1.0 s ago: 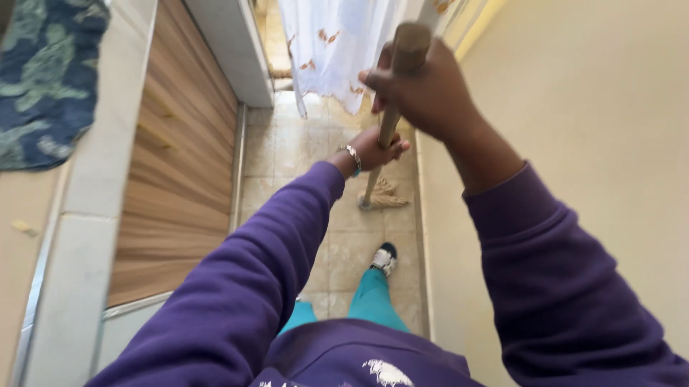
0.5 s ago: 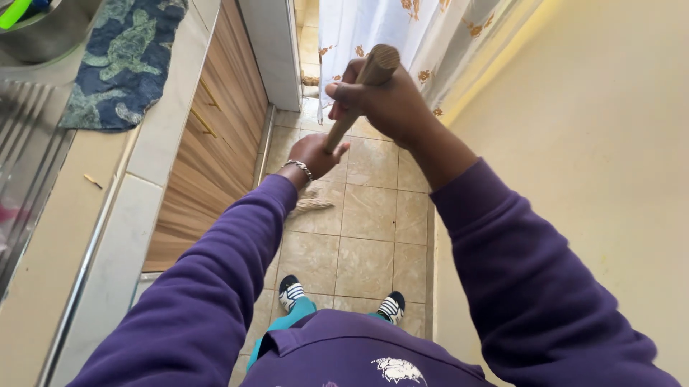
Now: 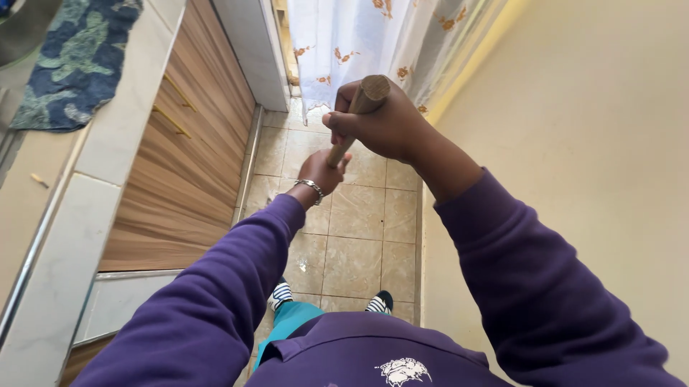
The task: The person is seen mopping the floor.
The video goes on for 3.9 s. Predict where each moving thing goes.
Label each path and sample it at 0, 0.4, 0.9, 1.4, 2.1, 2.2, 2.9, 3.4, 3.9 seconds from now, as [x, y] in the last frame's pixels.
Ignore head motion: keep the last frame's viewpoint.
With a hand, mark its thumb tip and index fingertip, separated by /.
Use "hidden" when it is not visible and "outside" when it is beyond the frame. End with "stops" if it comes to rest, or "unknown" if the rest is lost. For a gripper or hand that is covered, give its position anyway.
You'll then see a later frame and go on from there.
string mop with wooden handle: [336, 154] [419, 153] [408, 145] [322, 158] [344, 123] [358, 103] [401, 112] [319, 150] [307, 113]
left hand: [349, 156]/[340, 168] [434, 157]/[431, 161] [422, 158]/[410, 167] [337, 159]/[328, 162] [361, 129]/[356, 139] [374, 123]/[371, 120] [420, 131]/[405, 141] [342, 155]/[328, 166] [350, 121]/[317, 139]
right hand: [324, 119]/[340, 130] [406, 115]/[417, 119] [403, 89]/[413, 87] [311, 121]/[325, 128] [316, 92]/[334, 98] [330, 94]/[345, 95] [389, 68]/[399, 74] [301, 105]/[313, 108] outside

